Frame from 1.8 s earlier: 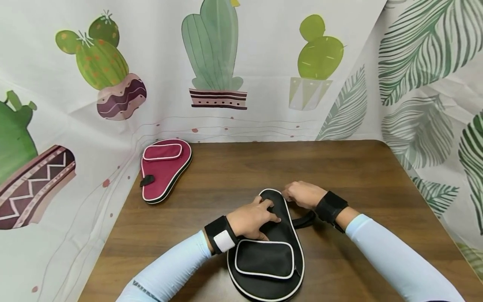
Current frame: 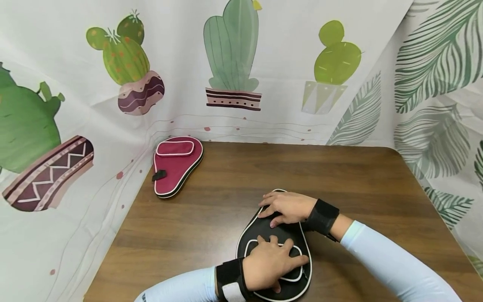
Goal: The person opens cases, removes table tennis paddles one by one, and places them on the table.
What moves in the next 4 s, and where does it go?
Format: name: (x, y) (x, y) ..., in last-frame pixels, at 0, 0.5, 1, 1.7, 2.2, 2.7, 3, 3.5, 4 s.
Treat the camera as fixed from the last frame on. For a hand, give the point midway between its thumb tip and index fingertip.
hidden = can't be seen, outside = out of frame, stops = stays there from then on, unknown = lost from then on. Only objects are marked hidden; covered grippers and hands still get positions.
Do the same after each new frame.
black paddle case with white trim: (274, 244) (269, 240) (266, 238) (267, 238) (266, 230) (268, 223) stops
left hand: (288, 274) (273, 269) (263, 263) (273, 247) (261, 236) (254, 226) (261, 227) (297, 233) (302, 232)
right hand: (261, 221) (264, 215) (266, 210) (273, 215) (277, 214) (280, 216) (280, 211) (255, 198) (246, 212)

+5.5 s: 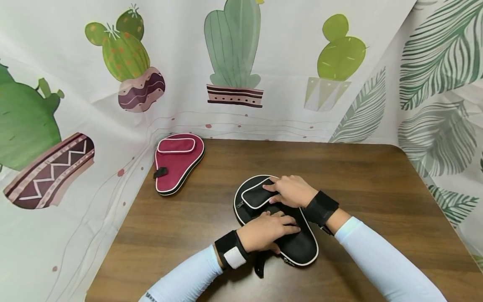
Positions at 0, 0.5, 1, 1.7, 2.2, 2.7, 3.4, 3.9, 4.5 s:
black paddle case with white trim: (273, 218) (272, 219) (271, 219) (269, 218) (269, 218) (269, 219) (268, 217) (264, 215) (250, 217)
left hand: (284, 241) (273, 244) (268, 246) (282, 248) (282, 243) (286, 235) (276, 225) (267, 226) (234, 214)
right hand: (262, 194) (270, 192) (273, 195) (263, 193) (263, 193) (294, 181) (278, 214) (273, 211) (269, 210)

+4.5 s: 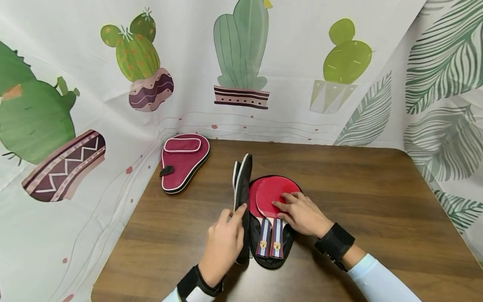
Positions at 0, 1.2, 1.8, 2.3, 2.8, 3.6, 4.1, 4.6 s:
black paddle case with white trim: (255, 216) (246, 217) stops
red table tennis paddle: (277, 209) (277, 209) (277, 209) (277, 209) (276, 207) (278, 206) (283, 204) (286, 203)
left hand: (239, 213) (210, 224) (241, 219) (242, 220) stops

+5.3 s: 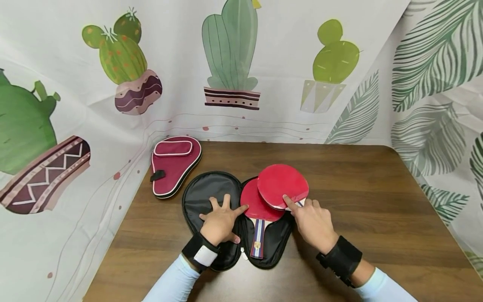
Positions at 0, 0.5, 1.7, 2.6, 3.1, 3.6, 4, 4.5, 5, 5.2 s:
red table tennis paddle: (288, 195) (312, 176) (388, 159) (390, 166) stops
right hand: (285, 205) (308, 184) (379, 166) (384, 172) (383, 172) (383, 173) (379, 166) (330, 152) (280, 180) (266, 191)

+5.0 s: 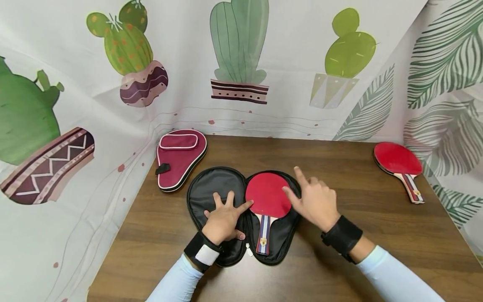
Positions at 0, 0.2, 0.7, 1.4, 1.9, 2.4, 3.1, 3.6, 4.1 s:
red table tennis paddle: (267, 206) (267, 206) (267, 205) (271, 206) (277, 205) (284, 203) (293, 179) (314, 150) (342, 139)
right hand: (287, 177) (273, 188) (254, 208) (261, 213) (268, 214) (277, 214) (287, 192) (306, 161) (331, 149)

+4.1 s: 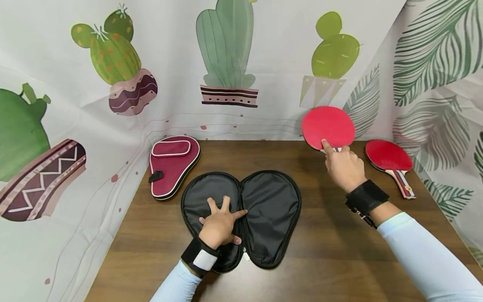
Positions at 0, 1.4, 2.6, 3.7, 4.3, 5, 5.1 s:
black paddle case with white trim: (241, 219) (242, 218) (242, 218) (242, 219) (243, 218) (258, 218) (260, 218)
red table tennis paddle: (332, 138) (351, 160) stops
left hand: (240, 226) (240, 225) (239, 221) (191, 206) (206, 203) (246, 212) (251, 212)
right hand: (322, 149) (341, 166) (326, 162) (281, 222) stops

